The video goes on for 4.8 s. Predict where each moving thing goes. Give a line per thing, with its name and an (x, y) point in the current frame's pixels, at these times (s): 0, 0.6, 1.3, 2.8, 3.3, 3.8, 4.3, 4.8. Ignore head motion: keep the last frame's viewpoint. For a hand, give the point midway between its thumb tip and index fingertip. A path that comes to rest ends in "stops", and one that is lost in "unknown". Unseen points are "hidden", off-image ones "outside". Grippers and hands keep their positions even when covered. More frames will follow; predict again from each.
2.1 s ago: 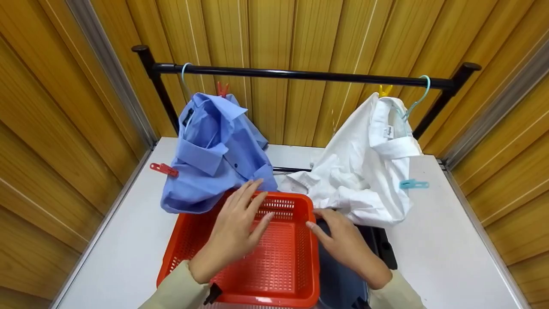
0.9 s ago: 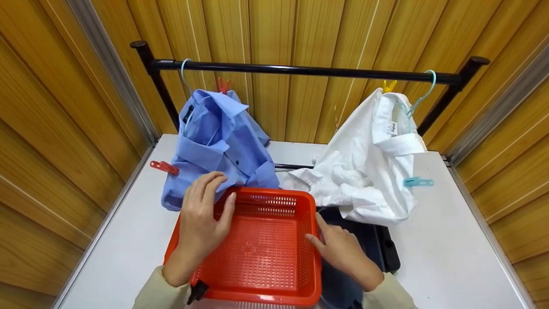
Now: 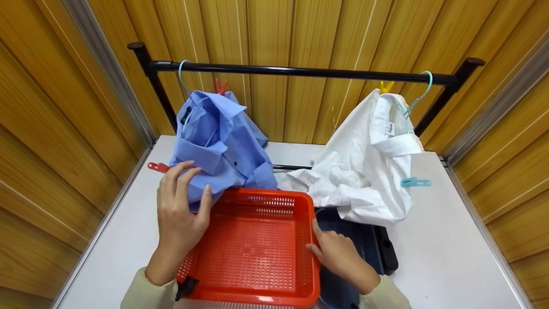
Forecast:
left hand: (207, 182) (189, 174) (168, 166) (167, 165) (174, 165) (184, 169) (189, 170) (195, 170)

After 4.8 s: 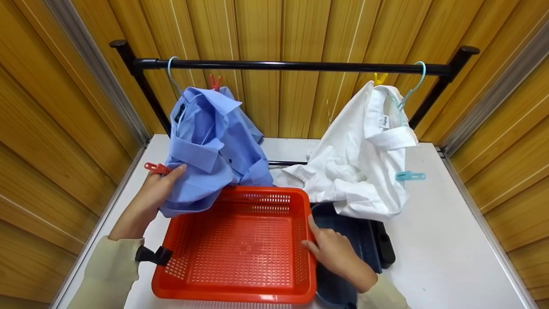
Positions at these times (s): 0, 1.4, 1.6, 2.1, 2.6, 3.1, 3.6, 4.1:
blue shirt on a hanger: (211, 148) (217, 146) (217, 145) (216, 143) (217, 142) (221, 145) (223, 148) (226, 152)
red clothespin: (215, 83) (229, 77) (229, 77) (226, 72) (231, 69) (236, 71) (244, 74) (253, 79)
red clothespin: (158, 169) (167, 169) (167, 169) (164, 169) (166, 173) (169, 180) (172, 186) (173, 192)
left hand: (187, 169) (194, 171) (194, 171) (190, 168) (190, 169) (192, 172) (192, 176) (195, 180)

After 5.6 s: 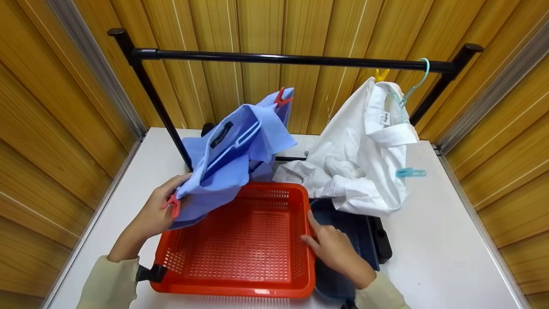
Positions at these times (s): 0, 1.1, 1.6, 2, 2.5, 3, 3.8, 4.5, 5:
blue shirt on a hanger: (233, 156) (240, 161) (244, 164) (247, 167) (250, 172) (254, 176) (257, 181) stops
red clothespin: (282, 98) (298, 120) (307, 133) (311, 140) (316, 150) (323, 170) (327, 188) (329, 186) (331, 183)
red clothespin: (172, 205) (176, 214) (181, 218) (184, 221) (187, 225) (194, 233) (195, 240) stops
left hand: (199, 189) (204, 198) (206, 201) (205, 203) (212, 207) (211, 211) (215, 218) stops
right hand: (308, 225) (312, 219) (319, 218) (327, 211) (333, 203) (335, 200) (338, 198) (341, 196) (343, 193)

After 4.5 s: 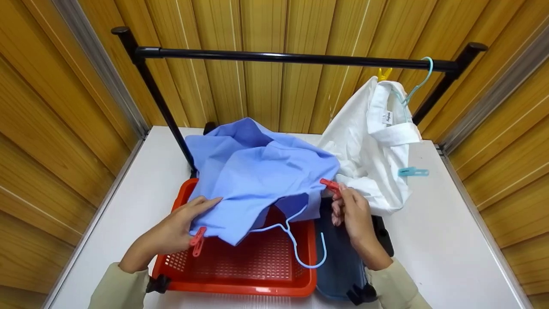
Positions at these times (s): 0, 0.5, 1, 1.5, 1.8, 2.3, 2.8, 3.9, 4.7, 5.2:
blue shirt on a hanger: (260, 180) (260, 178) (260, 177) (261, 178) (260, 176) (259, 176) (252, 171) (250, 168) stops
red clothespin: (331, 185) (333, 182) (333, 181) (334, 181) (334, 182) (332, 183) (337, 183) (327, 193) (320, 204) (323, 210)
red clothespin: (198, 240) (199, 236) (199, 235) (201, 239) (198, 235) (196, 233) (190, 227) (196, 225) (197, 222) (199, 221)
left hand: (219, 218) (217, 215) (216, 215) (212, 220) (216, 217) (214, 215) (210, 211) (208, 208) stops
right hand: (343, 195) (345, 193) (345, 192) (346, 192) (345, 193) (344, 194) (348, 195) (339, 204) (331, 215) (331, 218)

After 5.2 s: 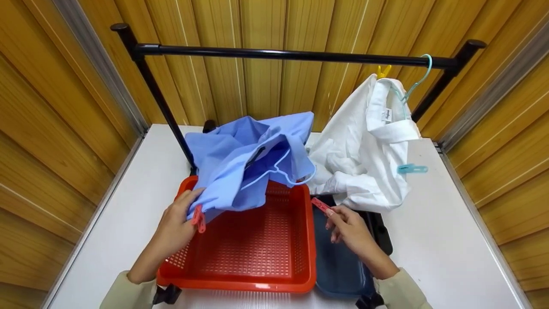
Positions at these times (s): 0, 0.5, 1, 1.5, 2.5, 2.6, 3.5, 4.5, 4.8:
red clothespin: (323, 207) (324, 208) (324, 211) (323, 212) (322, 227) stops
red clothespin: (199, 218) (200, 217) (201, 216) (203, 215) (203, 214) (203, 214) (207, 214) (210, 214) (211, 214)
right hand: (330, 215) (331, 216) (332, 219) (332, 220) (329, 235) (329, 235) (329, 230) (326, 224) (321, 223)

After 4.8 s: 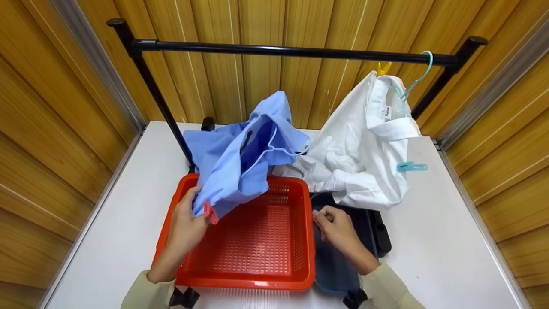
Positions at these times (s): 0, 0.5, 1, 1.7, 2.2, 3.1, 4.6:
blue shirt on a hanger: (243, 151) (245, 152) (247, 154) (249, 154) (252, 154) stops
red clothespin: (210, 212) (217, 213) (223, 215) (228, 215) (234, 215) (242, 215) (241, 213)
left hand: (214, 199) (218, 200) (222, 200) (226, 201) (232, 201) (240, 200) (241, 202)
right hand: (320, 221) (309, 221) (300, 222) (290, 224) (280, 226) (270, 232) (250, 232)

